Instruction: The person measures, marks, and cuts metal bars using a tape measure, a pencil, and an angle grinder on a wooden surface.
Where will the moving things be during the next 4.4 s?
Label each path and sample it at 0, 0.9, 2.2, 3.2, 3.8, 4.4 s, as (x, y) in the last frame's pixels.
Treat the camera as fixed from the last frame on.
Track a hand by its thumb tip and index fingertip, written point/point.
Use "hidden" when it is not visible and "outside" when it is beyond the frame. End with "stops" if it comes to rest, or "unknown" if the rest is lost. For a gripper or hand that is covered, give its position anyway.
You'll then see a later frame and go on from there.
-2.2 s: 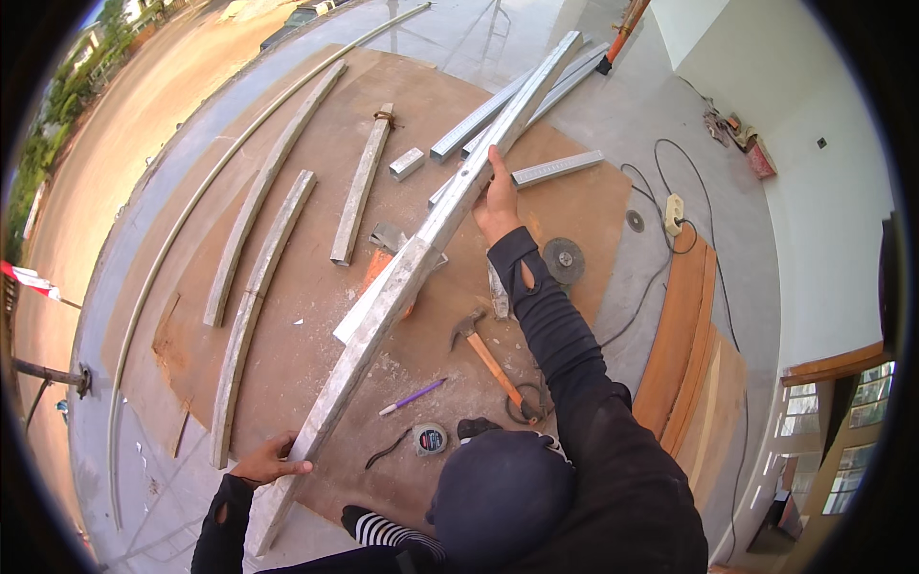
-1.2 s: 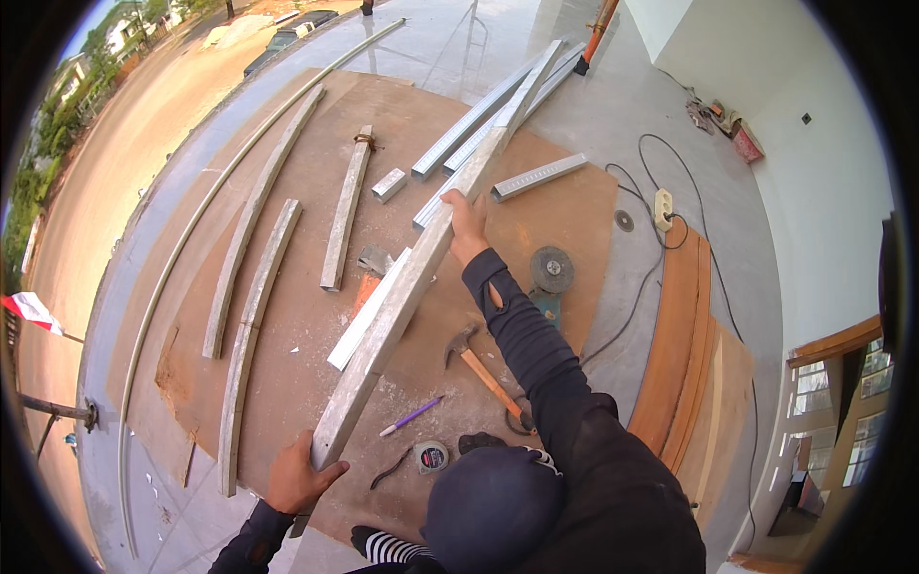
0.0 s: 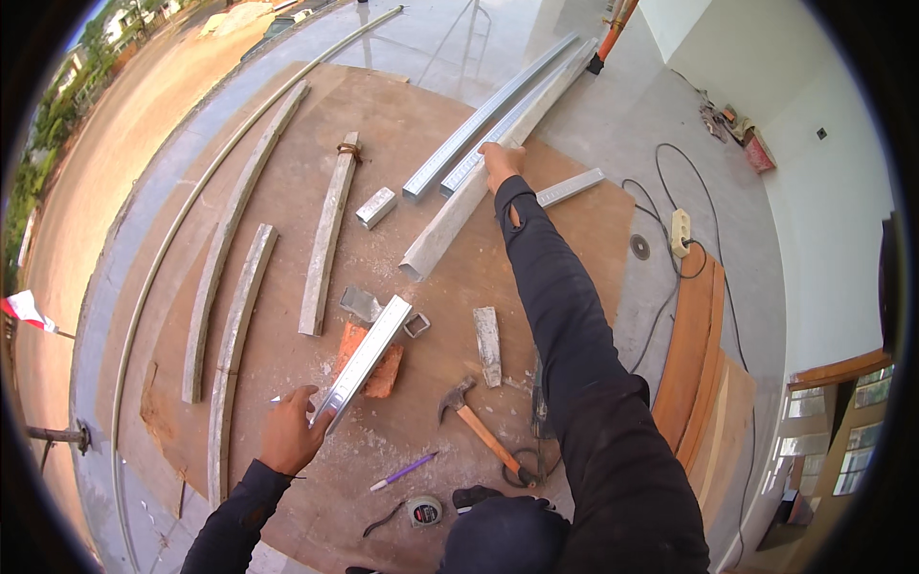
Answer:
long weathered metal bar: (491, 169) (475, 156) stops
short shiny metal tube: (363, 362) (379, 345) (364, 355) stops
teal angle grinder: (541, 395) (540, 383) (432, 449) (443, 442) (442, 441) (419, 462)
left hand: (331, 414)/(315, 393) (356, 400)/(337, 376) (507, 438)/(468, 415) (468, 482)/(448, 447) (463, 479)/(444, 449) (480, 466)/(440, 428)
right hand: (482, 149)/(509, 149) (553, 327)/(589, 306) (463, 392)/(471, 375) (496, 377)/(430, 387) (491, 376)/(424, 398) (438, 414)/(450, 392)

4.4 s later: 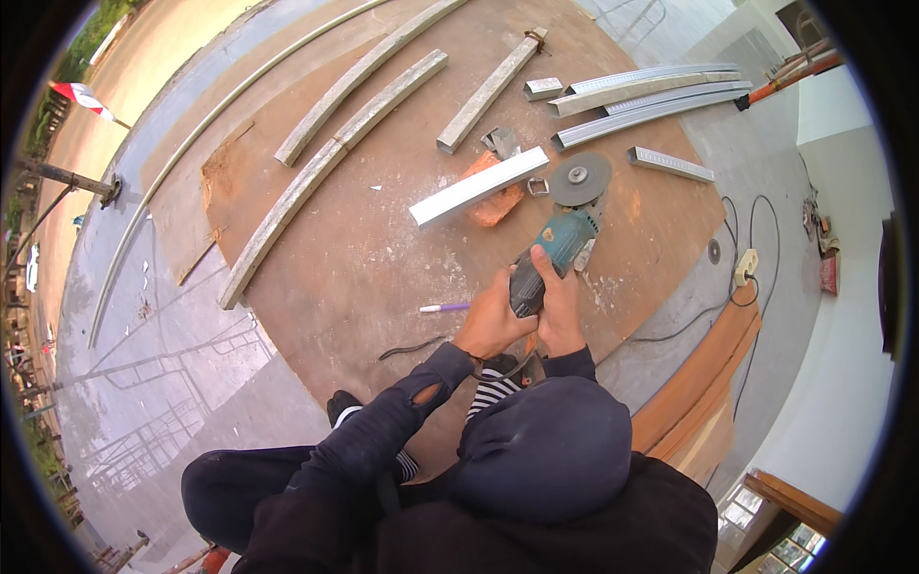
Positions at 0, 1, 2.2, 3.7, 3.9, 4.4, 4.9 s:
teal angle grinder: (559, 241) (538, 212) stops
left hand: (542, 321)/(519, 274) (434, 226)/(423, 202) stops
right hand: (534, 253)/(543, 247) (535, 253)/(550, 220) stops

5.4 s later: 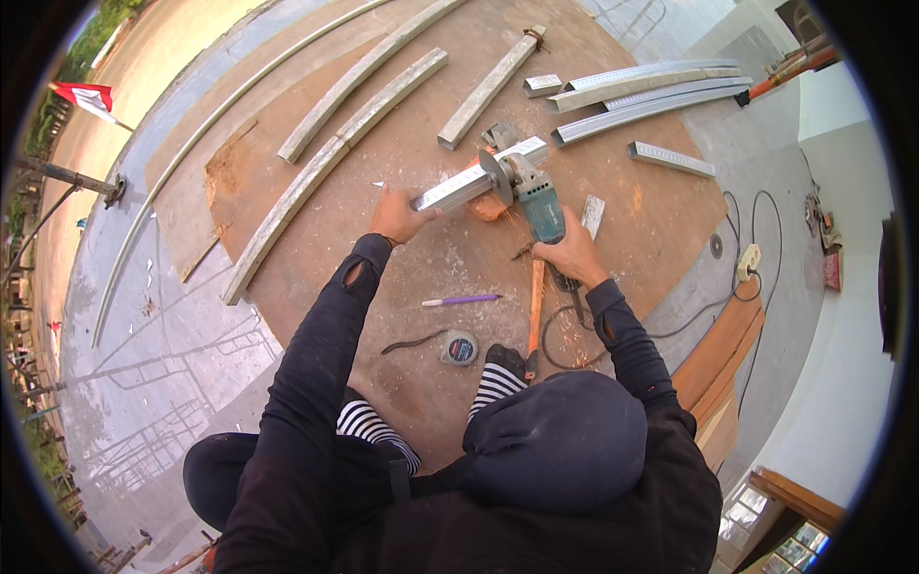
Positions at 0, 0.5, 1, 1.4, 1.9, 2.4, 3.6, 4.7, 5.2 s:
short shiny metal tube: (472, 178) (470, 178) (469, 185) (476, 179) (467, 181) (462, 184) (460, 184) (458, 186) (452, 185)
teal angle grinder: (540, 208) (541, 211) (568, 233) (579, 229) (546, 198) (529, 182) (531, 184) (532, 203) (546, 206)
left hand: (439, 214)/(423, 199) (435, 207)/(422, 203) (429, 213)/(421, 218) (443, 208)/(431, 206) (444, 214)/(432, 197) stops
right hand: (537, 246)/(554, 213) (540, 249)/(555, 216) (559, 268)/(569, 237) (571, 265)/(581, 238) (547, 238)/(557, 208) (534, 221)/(543, 190) (534, 224)/(545, 191) (535, 240)/(548, 207) (546, 240)/(561, 195)

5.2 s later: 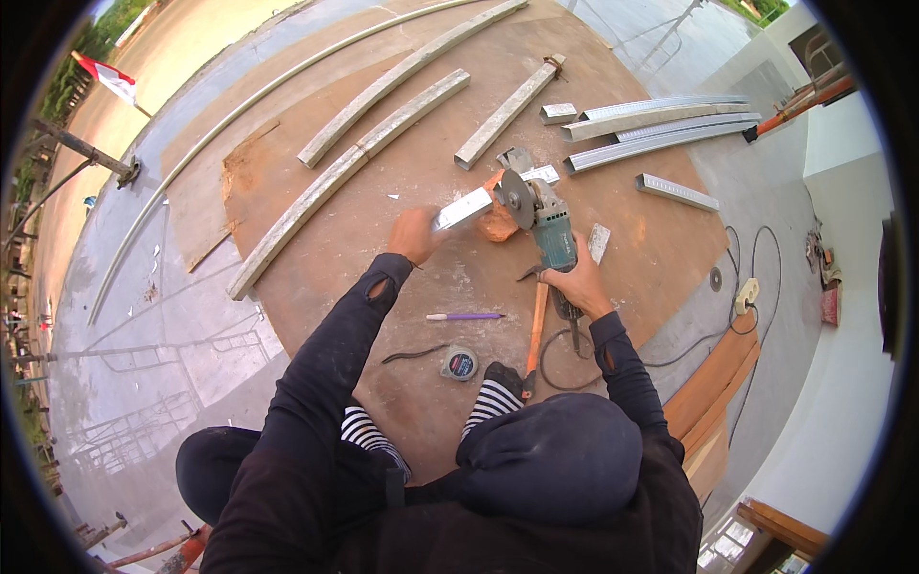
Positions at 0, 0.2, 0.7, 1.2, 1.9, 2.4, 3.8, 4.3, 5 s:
short shiny metal tube: (462, 210) (427, 211) (328, 150) (263, 165) (288, 155) (266, 190) (437, 204) (402, 226) (369, 236)
shiny metal tube offcut: (537, 178) (537, 178) (537, 178) (537, 178) (537, 178) (537, 178) (461, 209) (421, 239) (386, 248)
teal angle grinder: (554, 240) (559, 251) hidden hidden (637, 315) (631, 307) stops
left hand: (448, 235)/(438, 217) (423, 236)/(409, 224) (331, 167)/(322, 162) (275, 185)/(260, 183) (288, 180)/(272, 178) (261, 204)/(247, 204) (441, 227)/(433, 222) (402, 254)/(393, 235) (371, 261)/(360, 243)
right hand: (549, 272)/(568, 229) (551, 286)/(565, 239) (525, 262)/(545, 237) (522, 258)/(533, 247) (620, 327)/(612, 327) (613, 315)/(629, 325) (458, 202)/(456, 202) (493, 195)/(499, 198) (636, 188)/(636, 178)

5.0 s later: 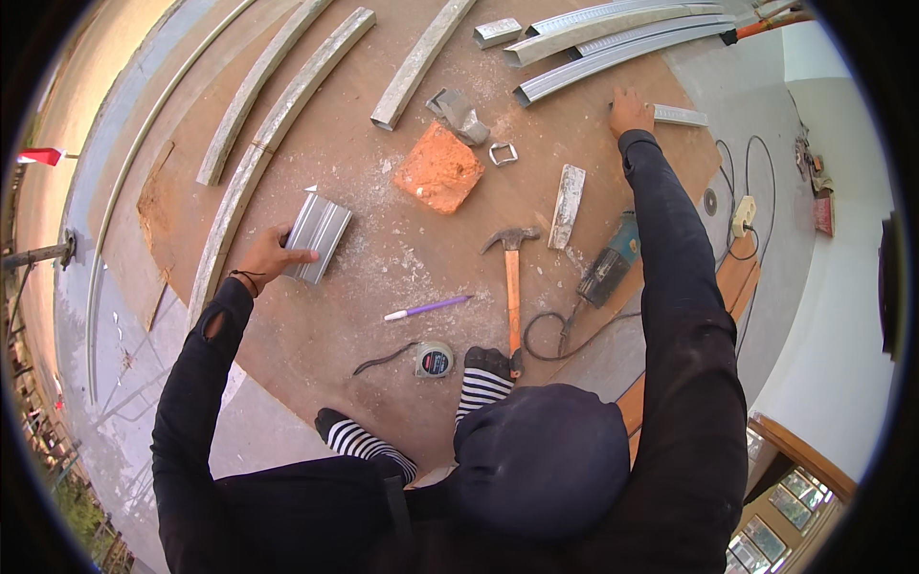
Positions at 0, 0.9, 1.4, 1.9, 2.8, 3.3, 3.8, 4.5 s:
short shiny metal tube: (307, 234) (268, 244) (227, 284) (227, 284) (227, 284) (262, 254) (239, 201) (189, 229)
shiny metal tube offcut: (329, 241) (287, 247) (272, 261) (258, 277) (268, 262) (273, 254) (256, 205) (216, 237)
medium galvanized metal tube: (663, 113) (622, 77) (435, 185) (390, 247) (336, 201) stops
left hand: (318, 259)/(305, 237) (281, 272)/(253, 224) (333, 232)/(324, 204) (365, 296)/(345, 272) (317, 251)/(290, 228) (278, 269)/(246, 226) (264, 191)/(219, 162) (208, 218)/(221, 204)
right hand: (619, 103)/(617, 91) (657, 40)/(694, 24) (560, 99)/(586, 85) (485, 152)/(504, 126) (417, 192)/(422, 159) (472, 206)/(471, 193) (431, 379)/(429, 337) (460, 338)/(464, 296)

